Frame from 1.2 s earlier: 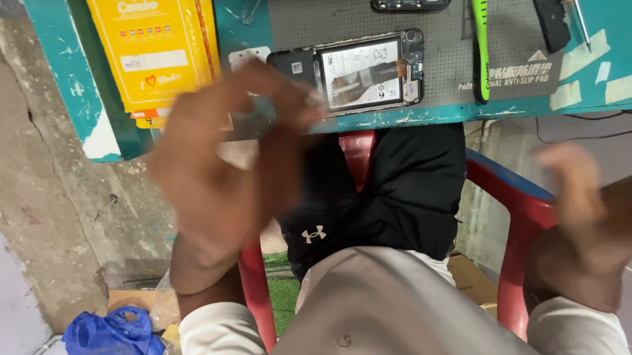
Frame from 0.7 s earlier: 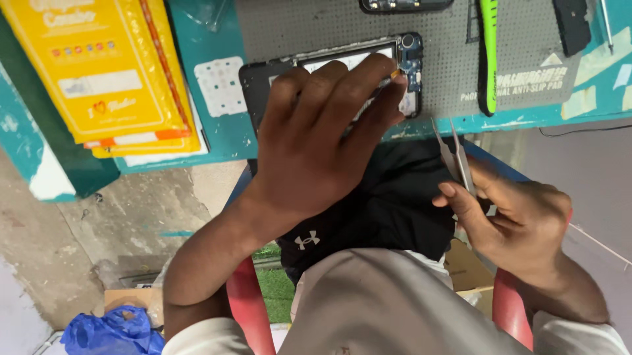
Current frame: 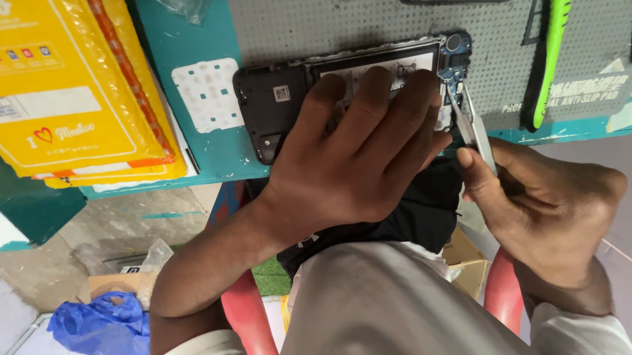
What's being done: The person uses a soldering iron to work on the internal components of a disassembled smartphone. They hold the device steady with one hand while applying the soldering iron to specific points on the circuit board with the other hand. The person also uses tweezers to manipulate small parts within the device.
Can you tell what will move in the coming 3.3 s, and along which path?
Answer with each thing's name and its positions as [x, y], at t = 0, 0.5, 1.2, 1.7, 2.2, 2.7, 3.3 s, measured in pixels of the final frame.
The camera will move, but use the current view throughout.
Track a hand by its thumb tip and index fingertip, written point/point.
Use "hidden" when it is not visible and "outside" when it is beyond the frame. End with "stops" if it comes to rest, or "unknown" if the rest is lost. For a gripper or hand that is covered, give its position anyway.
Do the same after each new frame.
metal tweezers: [473, 128] [474, 125] [470, 129] [469, 129] [485, 134] [590, 52] [605, 45]
left hand: [417, 132]/[412, 103] [419, 133]/[411, 99] [410, 117]/[424, 74] [416, 104]/[428, 74] [410, 96]/[432, 66] [414, 94]/[433, 64] [426, 92]/[430, 62]
right hand: [466, 150]/[479, 137] [464, 144]/[474, 131] [461, 143]/[470, 131] [458, 145]/[468, 133] [481, 154]/[491, 139] [568, 123]/[588, 96] [470, 106]/[483, 73]

